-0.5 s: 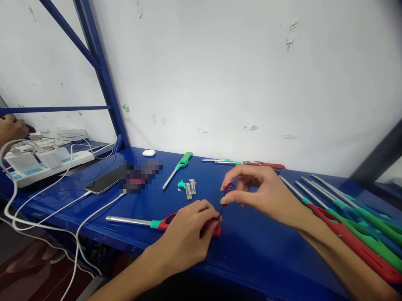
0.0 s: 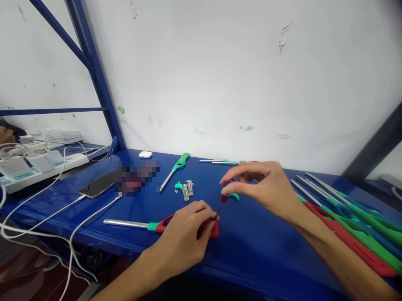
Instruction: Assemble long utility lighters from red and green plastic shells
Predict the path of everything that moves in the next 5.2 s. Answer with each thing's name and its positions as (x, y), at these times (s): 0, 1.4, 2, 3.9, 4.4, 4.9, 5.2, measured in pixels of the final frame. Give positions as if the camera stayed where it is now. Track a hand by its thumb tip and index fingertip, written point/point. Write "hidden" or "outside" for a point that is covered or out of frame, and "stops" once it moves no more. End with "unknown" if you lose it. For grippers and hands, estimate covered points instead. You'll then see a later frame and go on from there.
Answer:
assembled red utility lighter: (161, 227) (186, 215) (232, 161) (333, 192) (328, 191) (357, 203) (357, 203)
small screwdriver: (222, 203) (231, 202) stops
left hand: (212, 219)/(219, 228) (172, 216)/(192, 210) (175, 184)/(184, 180) unknown
right hand: (221, 182)/(227, 182) (191, 238)/(189, 204) (219, 179)/(216, 161) (290, 183)/(291, 183) (285, 176)/(285, 176) (268, 190)/(271, 189) (271, 198)/(280, 199)

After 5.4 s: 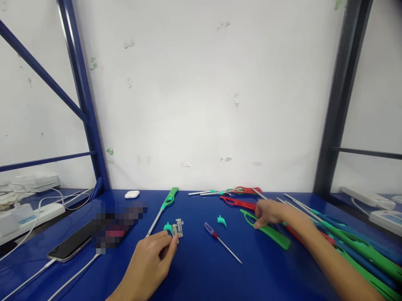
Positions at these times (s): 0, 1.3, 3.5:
green shell cover half: (268, 231) (202, 233) (228, 224)
left hand: (177, 236)/(167, 261) (181, 242)/(188, 228) unknown
right hand: (259, 228)/(264, 226) (207, 236)/(205, 239) (237, 191)/(236, 185)

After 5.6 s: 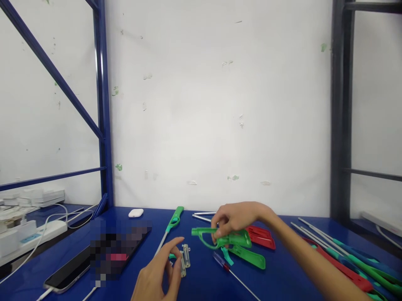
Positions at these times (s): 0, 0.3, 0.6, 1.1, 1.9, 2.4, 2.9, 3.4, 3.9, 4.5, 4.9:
green shell base half: (223, 237) (209, 295) stops
metal nozzle tube with teal collar and wires: (207, 219) (207, 219) (209, 221) (212, 222) (217, 190) (220, 201) (222, 212) (222, 215) (187, 243) (179, 262) (165, 279)
red shell half: (258, 232) (258, 232) (258, 232) (258, 232) (243, 219) (245, 224) (247, 228) (254, 230) (252, 230) stops
left hand: (178, 257)/(180, 238) (174, 255)/(179, 253) (171, 258)/(179, 260) (176, 258)/(182, 266) (179, 258)/(184, 263) (180, 257)/(184, 264) (180, 257)/(186, 265) (181, 258)/(186, 263) (181, 262)/(190, 236) (181, 266)/(188, 262) (173, 277)/(172, 281)
right hand: (215, 240)/(216, 244) (208, 291)/(202, 288) (210, 228)/(210, 225) (215, 225)/(215, 217) (221, 193)/(222, 195) unknown

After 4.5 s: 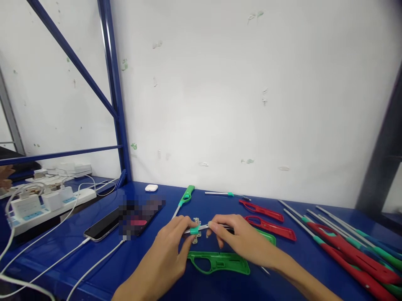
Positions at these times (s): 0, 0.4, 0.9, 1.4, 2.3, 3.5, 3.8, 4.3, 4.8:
green shell base half: (220, 263) (220, 263) (204, 264) (203, 265) (204, 262) (203, 263) stops
metal nozzle tube with teal collar and wires: (195, 230) (183, 242) (175, 255) (175, 254) (180, 246) (177, 252) stops
left hand: (193, 234)/(199, 231) (186, 242)/(185, 245) (173, 257)/(174, 257) (173, 259)/(174, 259) (180, 247)/(186, 248) (178, 254)/(185, 258) (175, 254)/(183, 254) stops
right hand: (210, 223)/(211, 241) (205, 241)/(203, 244) (199, 258)/(196, 263) (198, 257)/(194, 257) (201, 247)/(199, 257) (194, 258)/(193, 258) (195, 255)/(191, 258) (197, 254)/(191, 258) (197, 249)/(193, 257)

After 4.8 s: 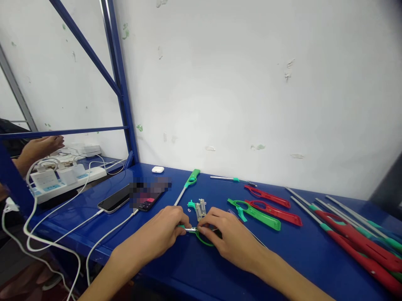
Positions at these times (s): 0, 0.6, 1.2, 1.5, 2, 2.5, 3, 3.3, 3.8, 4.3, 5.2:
green shell base half: (206, 238) (222, 239) stops
left hand: (181, 229)/(188, 230) (182, 228)/(189, 230) (182, 229)/(189, 231) (183, 228)/(189, 231) (182, 228)/(189, 231) (183, 228)/(190, 231) (182, 228)/(190, 231) (185, 230)/(195, 228) (204, 228)/(204, 232) (202, 225)/(202, 233) (202, 225)/(203, 233)
right hand: (203, 226)/(198, 232) (217, 231)/(214, 229) (215, 221)/(216, 229) (220, 230)/(219, 233) (220, 224)/(219, 229) (221, 228)/(222, 229) (222, 242)/(226, 241) (222, 242)/(227, 243) (223, 242)/(228, 244) stops

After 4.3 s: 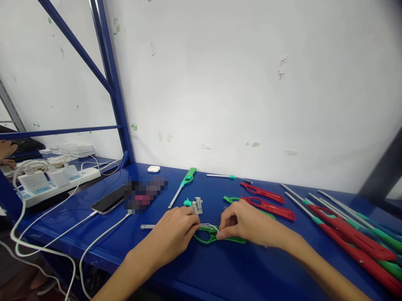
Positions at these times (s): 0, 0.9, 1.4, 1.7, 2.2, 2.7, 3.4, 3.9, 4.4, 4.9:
metal nozzle tube with teal collar and wires: (180, 227) (180, 226) (179, 227) (180, 226) (180, 226) (181, 226) (179, 224) (180, 223) (180, 220) (180, 217)
teal plastic trigger: (187, 202) (187, 202) (187, 202) (187, 202) (187, 202) (188, 203) (187, 199) (197, 211) (202, 217) (200, 214)
left hand: (198, 223)/(198, 232) (198, 223)/(199, 231) (197, 224)/(200, 230) (197, 224)/(200, 231) (197, 225)/(201, 231) (184, 207)/(192, 202) (179, 202)/(195, 193) (201, 214)/(202, 213) (205, 224)/(207, 214) (209, 217)/(204, 212)
right hand: (218, 238)/(224, 241) (217, 240)/(225, 238) (217, 235)/(228, 238) (217, 238)/(228, 238) (217, 240)/(229, 239) (216, 239)/(228, 240) (216, 238)/(227, 240) (215, 229)/(225, 234) (213, 219)/(220, 225) (212, 213)/(218, 218)

